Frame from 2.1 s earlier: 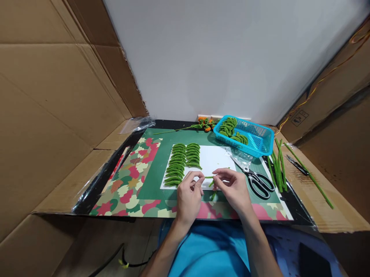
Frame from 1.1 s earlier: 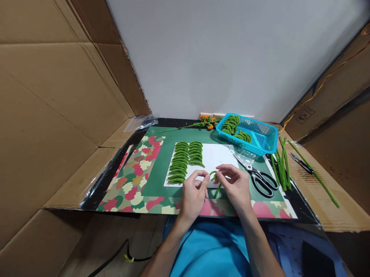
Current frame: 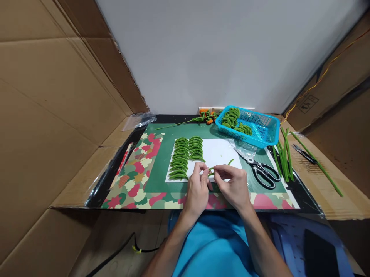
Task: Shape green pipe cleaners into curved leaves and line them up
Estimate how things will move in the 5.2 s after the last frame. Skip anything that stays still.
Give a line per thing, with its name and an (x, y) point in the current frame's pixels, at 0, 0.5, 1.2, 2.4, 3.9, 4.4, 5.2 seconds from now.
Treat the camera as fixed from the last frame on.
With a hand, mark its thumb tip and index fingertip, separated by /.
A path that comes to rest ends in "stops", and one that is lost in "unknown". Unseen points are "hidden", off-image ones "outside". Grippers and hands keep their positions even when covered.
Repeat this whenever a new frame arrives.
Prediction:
left hand: (207, 168)/(209, 172) (204, 170)/(207, 174) (215, 173)/(214, 170) (210, 168)/(211, 176) (208, 167)/(208, 176) (207, 168)/(207, 178) (203, 166)/(206, 177)

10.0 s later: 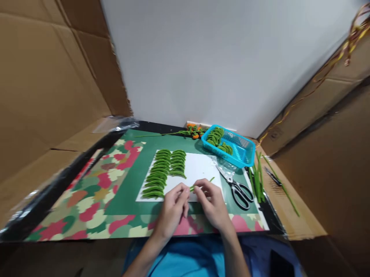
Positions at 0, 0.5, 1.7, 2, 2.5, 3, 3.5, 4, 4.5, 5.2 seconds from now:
short green pipe cleaner piece: (191, 189) (191, 188) (191, 191) (191, 188) (194, 191) (190, 193) (191, 190) (192, 191) (190, 189) (200, 200)
left hand: (193, 187)/(190, 200) (192, 185)/(191, 196) (190, 186)/(188, 201) (189, 184)/(187, 197) (193, 188)/(192, 196) (189, 188)/(187, 196) (196, 192)/(192, 190) (190, 188)/(190, 186) (192, 188)/(189, 190) (201, 196)/(201, 204)
right hand: (196, 188)/(193, 191) (193, 188)/(192, 194) (193, 189)/(193, 201) (195, 189)/(196, 203) (197, 190)/(198, 202) (194, 191)/(193, 203) (197, 187)/(195, 200) (192, 194)/(190, 206) (197, 196)/(194, 193) (214, 198)/(201, 201)

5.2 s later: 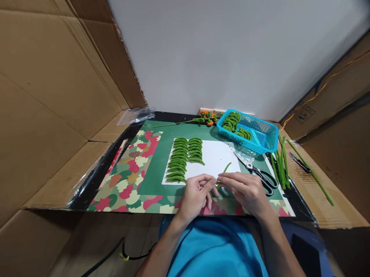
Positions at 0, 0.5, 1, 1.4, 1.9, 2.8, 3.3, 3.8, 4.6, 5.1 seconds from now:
short green pipe cleaner piece: (218, 182) (215, 178) (215, 178) (216, 180) (217, 184) (216, 188) (215, 190) (219, 193) (227, 197) (226, 191)
left hand: (219, 178)/(219, 186) (218, 178)/(216, 181) (217, 178)/(215, 182) (219, 179)/(217, 183) (219, 182)/(214, 189) (218, 193)/(220, 201) (222, 193)/(213, 196) (218, 197)/(220, 201) (230, 196)/(221, 202) (221, 196)/(224, 203)
right hand: (232, 181)/(219, 183) (220, 178)/(218, 181) (220, 181)/(216, 182) (222, 182)/(218, 185) (229, 184)/(218, 183) (217, 182)/(224, 195) (224, 195)/(218, 197) (217, 185)/(227, 196) (232, 195)/(233, 206) (224, 184)/(233, 199)

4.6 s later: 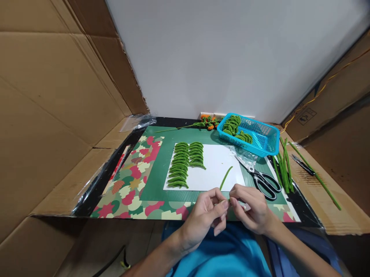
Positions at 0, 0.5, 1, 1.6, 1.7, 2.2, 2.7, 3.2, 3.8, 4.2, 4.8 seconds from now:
short green pipe cleaner piece: (228, 202) (227, 196) (224, 192) (221, 187) (221, 186) (220, 185) (220, 187) (223, 188) (221, 177) (219, 178) (218, 180)
left hand: (231, 201)/(223, 207) (222, 201)/(226, 208) (226, 191)/(220, 200) (222, 185)/(217, 196) (220, 185)/(218, 197) (223, 186)/(218, 197) (222, 188)/(217, 198) (221, 189)/(218, 199) (214, 180)/(214, 185) (213, 182)/(212, 186) (213, 183)/(212, 183)
right hand: (233, 200)/(234, 211) (226, 188)/(235, 204) (223, 189)/(231, 201) (224, 185)/(226, 193) (225, 183)/(228, 193) (223, 183)/(222, 191) (223, 188)/(220, 190) (225, 187)/(221, 187) (261, 164)/(257, 165) (273, 167)/(269, 171) (277, 168)/(274, 167)

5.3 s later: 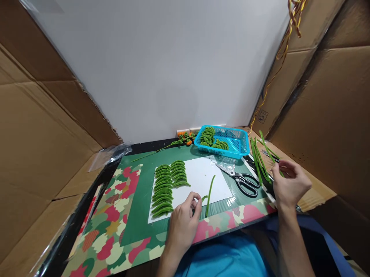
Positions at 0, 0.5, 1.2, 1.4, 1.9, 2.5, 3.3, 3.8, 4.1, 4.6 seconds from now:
long green pipe cleaner: (269, 152) (260, 173) (212, 228) (211, 230) (218, 221) (217, 220) (228, 197) (230, 196) (230, 196) (228, 192)
left hand: (201, 199)/(201, 205) (196, 204)/(198, 193) (188, 195)/(191, 206) (203, 200)/(208, 207) (215, 203)/(221, 214) (215, 205)/(216, 223) (216, 202)/(217, 227) (219, 206)/(220, 234) (216, 200)/(220, 227) (213, 200)/(215, 219)
right hand: (275, 162)/(279, 161) (291, 172)/(294, 170) (236, 184)/(235, 188) (219, 189)/(221, 192) (217, 196)/(217, 196) (218, 197)/(217, 200) (239, 174)/(237, 178) (240, 173)/(238, 176) stops

